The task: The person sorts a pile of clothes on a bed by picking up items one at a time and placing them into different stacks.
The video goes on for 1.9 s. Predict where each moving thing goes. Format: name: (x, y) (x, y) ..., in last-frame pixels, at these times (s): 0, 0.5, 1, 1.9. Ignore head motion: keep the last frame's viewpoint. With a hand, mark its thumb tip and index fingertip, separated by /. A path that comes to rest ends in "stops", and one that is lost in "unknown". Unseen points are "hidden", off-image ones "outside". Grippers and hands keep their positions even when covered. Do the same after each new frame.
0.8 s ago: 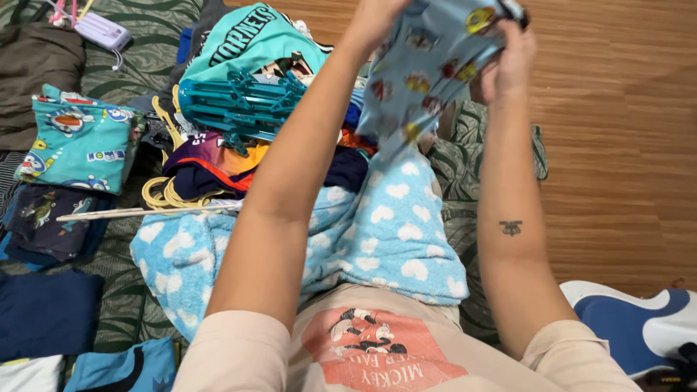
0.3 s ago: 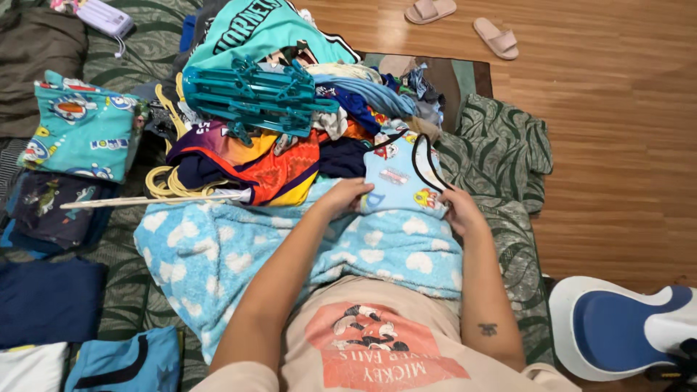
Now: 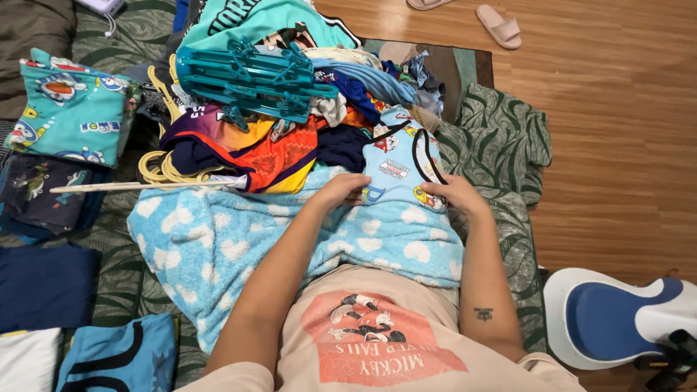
light blue cartoon-print tank top: (401, 166) (429, 147) (440, 98) (416, 162)
left hand: (367, 180)/(369, 186) (389, 126)/(390, 127) (395, 112)/(393, 102) (368, 141)/(378, 134)
right hand: (427, 189)/(424, 186) (458, 152)/(460, 144) (478, 137)/(479, 129) (474, 159)/(462, 151)

